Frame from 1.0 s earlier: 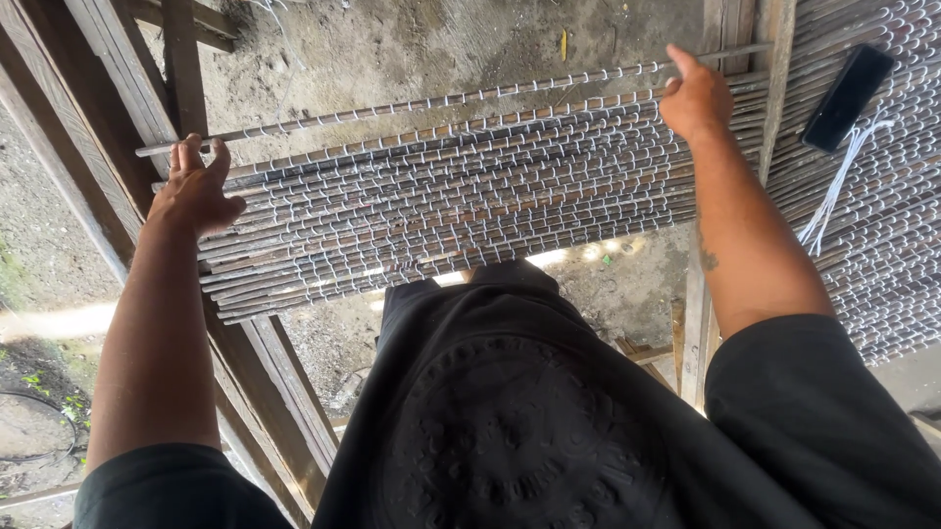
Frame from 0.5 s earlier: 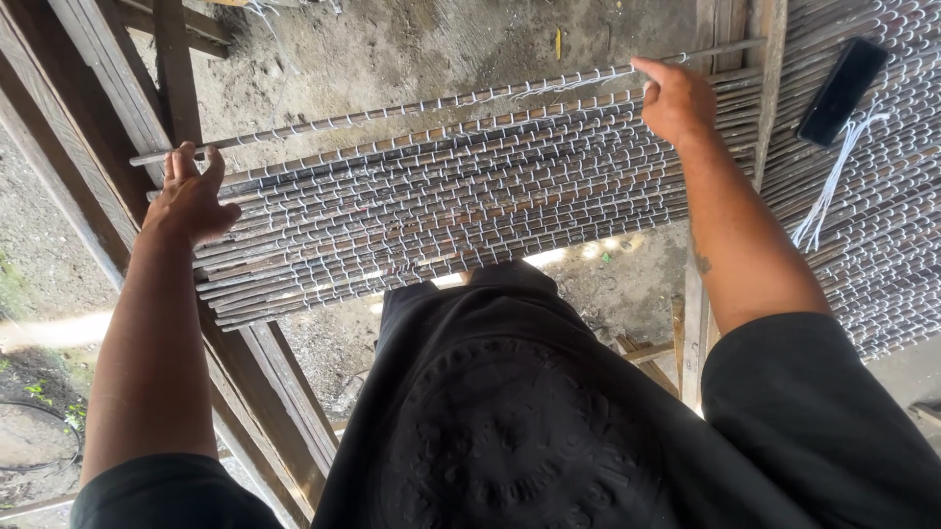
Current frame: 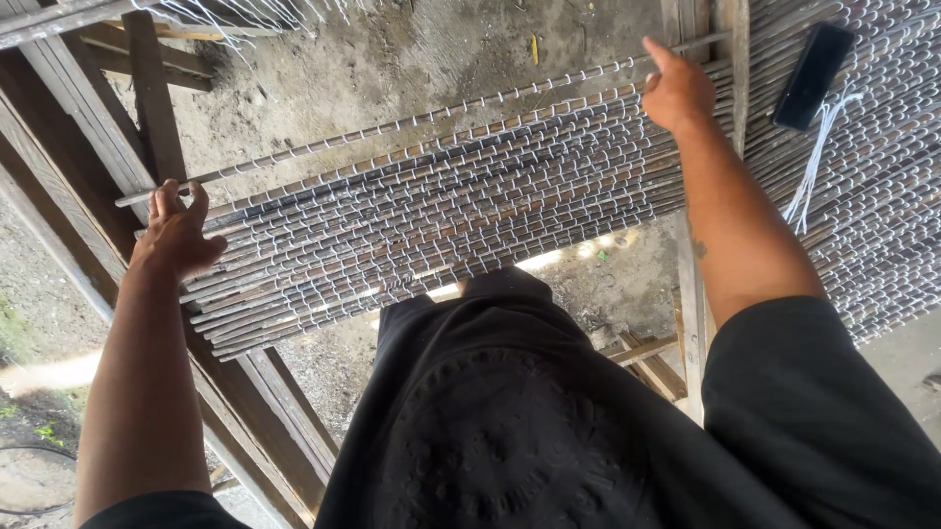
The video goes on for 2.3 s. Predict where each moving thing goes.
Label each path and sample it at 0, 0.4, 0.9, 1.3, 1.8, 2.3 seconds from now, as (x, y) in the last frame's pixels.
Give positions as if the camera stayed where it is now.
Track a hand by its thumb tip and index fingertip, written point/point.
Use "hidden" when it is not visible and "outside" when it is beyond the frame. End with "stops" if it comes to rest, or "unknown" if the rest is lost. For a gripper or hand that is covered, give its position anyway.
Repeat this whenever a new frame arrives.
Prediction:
metal rod with knotted white ties: (426, 118) (424, 117) (457, 126) (451, 121) stops
metal rod with dangling white strings: hidden hidden hidden outside outside (411, 80)
left hand: (213, 245)/(200, 182) (213, 245)/(197, 180) (196, 233)/(179, 185) (110, 93)/(82, 9) (131, 75)/(116, 72) (160, 142)/(149, 131)
right hand: (660, 85)/(650, 37) (651, 93)/(634, 52) (665, 124)/(666, 83) (584, 341)/(586, 338) (547, 323)/(553, 314) (478, 253)/(475, 233)

